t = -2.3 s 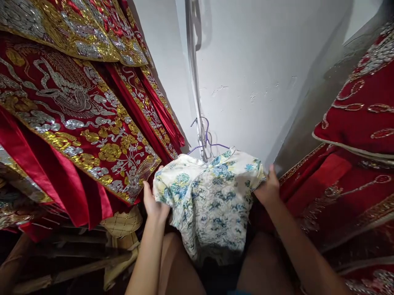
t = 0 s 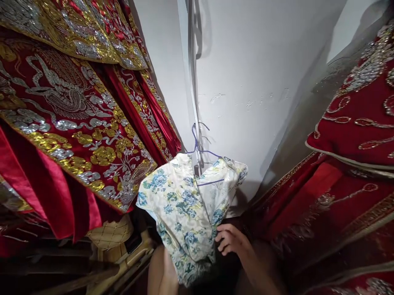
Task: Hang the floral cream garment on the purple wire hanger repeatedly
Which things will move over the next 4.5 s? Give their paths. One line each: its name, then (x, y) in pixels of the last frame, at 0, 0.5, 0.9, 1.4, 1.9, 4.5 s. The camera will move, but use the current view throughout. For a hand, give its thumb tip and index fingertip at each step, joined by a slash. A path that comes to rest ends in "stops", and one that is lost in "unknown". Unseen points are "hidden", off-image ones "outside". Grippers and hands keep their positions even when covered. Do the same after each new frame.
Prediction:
cream floral garment: (188, 209) (183, 206) (188, 209) (196, 199) (208, 195) (224, 255)
right hand: (222, 233)/(215, 234) (199, 219)/(202, 232) (206, 222)/(212, 235) (205, 231)/(204, 242) (200, 166)/(198, 175) (231, 259)/(236, 251)

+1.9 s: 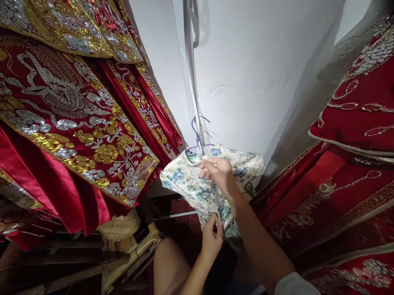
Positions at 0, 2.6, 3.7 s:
cream floral garment: (211, 187) (228, 241) (203, 197)
purple wire hanger: (199, 147) (199, 147) (214, 158)
left hand: (223, 222)/(219, 230) (220, 230)/(212, 240) (165, 183)/(169, 178)
right hand: (202, 159)/(200, 168) (235, 244)/(239, 237) (230, 171)/(237, 174)

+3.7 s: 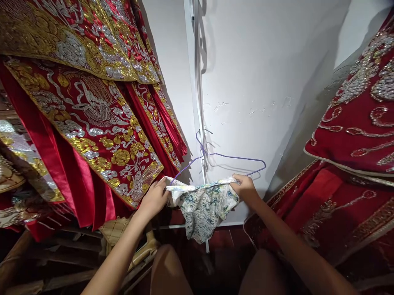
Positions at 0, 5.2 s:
purple wire hanger: (212, 168) (229, 162)
left hand: (168, 189)/(172, 185) (170, 204)/(188, 199)
right hand: (230, 183)/(237, 186) (257, 179)/(253, 177)

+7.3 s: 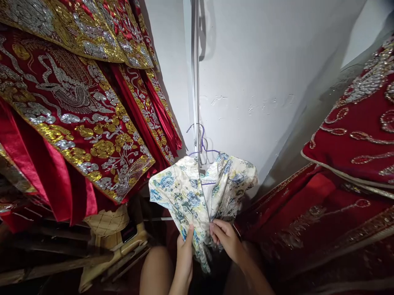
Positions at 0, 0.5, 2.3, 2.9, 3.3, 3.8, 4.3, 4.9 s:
cream floral garment: (202, 198) (197, 194) (201, 204) (191, 235) (206, 229) (199, 214) (189, 213) (194, 215)
left hand: (194, 224)/(194, 220) (202, 237)/(201, 237) unknown
right hand: (209, 221)/(212, 236) (202, 239)/(201, 252) (203, 205)/(205, 215) (209, 205)/(209, 223) (208, 202)/(209, 214) (219, 173)/(209, 160) (217, 176)/(218, 181) (224, 181)/(225, 186)

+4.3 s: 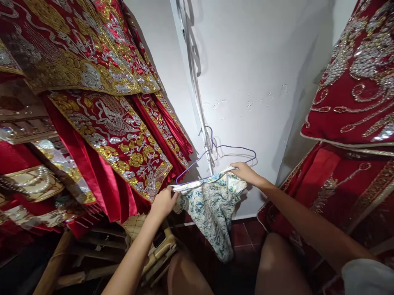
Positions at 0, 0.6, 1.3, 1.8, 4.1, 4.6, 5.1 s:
cream floral garment: (212, 206) (217, 207) (217, 218) (212, 214) hidden hidden (204, 204)
purple wire hanger: (214, 158) (214, 158) (214, 158) (214, 158) hidden hidden (204, 156)
left hand: (178, 192)/(174, 192) (172, 188)/(176, 186) (170, 198)/(177, 196) (174, 172)/(178, 170) unknown
right hand: (231, 170)/(232, 175) (238, 174)/(240, 177) (240, 175)/(244, 178) (234, 180)/(240, 184) (271, 216)/(245, 179) (256, 224)/(240, 220) (226, 210)/(228, 214)

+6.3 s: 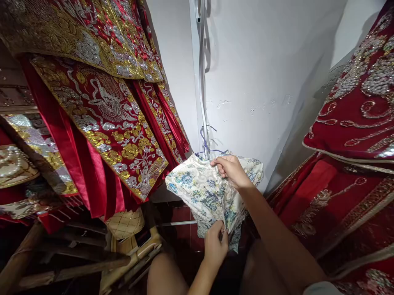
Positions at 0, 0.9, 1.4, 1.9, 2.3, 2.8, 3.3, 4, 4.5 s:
cream floral garment: (212, 195) (204, 195) (216, 217) (212, 240) (214, 251) (204, 235) (200, 221) (216, 213) (207, 214)
purple wire hanger: (206, 151) (206, 151) (206, 151) (206, 151) (206, 151) (206, 151) (206, 151) (206, 151) (217, 163)
left hand: (225, 228)/(224, 235) (158, 177)/(155, 183) (183, 195)/(183, 196) (245, 271)/(248, 279) (209, 229)/(210, 210) (174, 237)/(168, 240) (165, 200)/(170, 194) (172, 179)/(175, 183) (186, 167)/(188, 165)
right hand: (213, 160)/(212, 165) (220, 197)/(220, 203) (227, 216)/(233, 228) (212, 225)/(215, 227) (217, 246)/(206, 237) (226, 187)/(215, 173) (229, 176)/(229, 181) (233, 180)/(236, 185) (240, 178)/(244, 156)

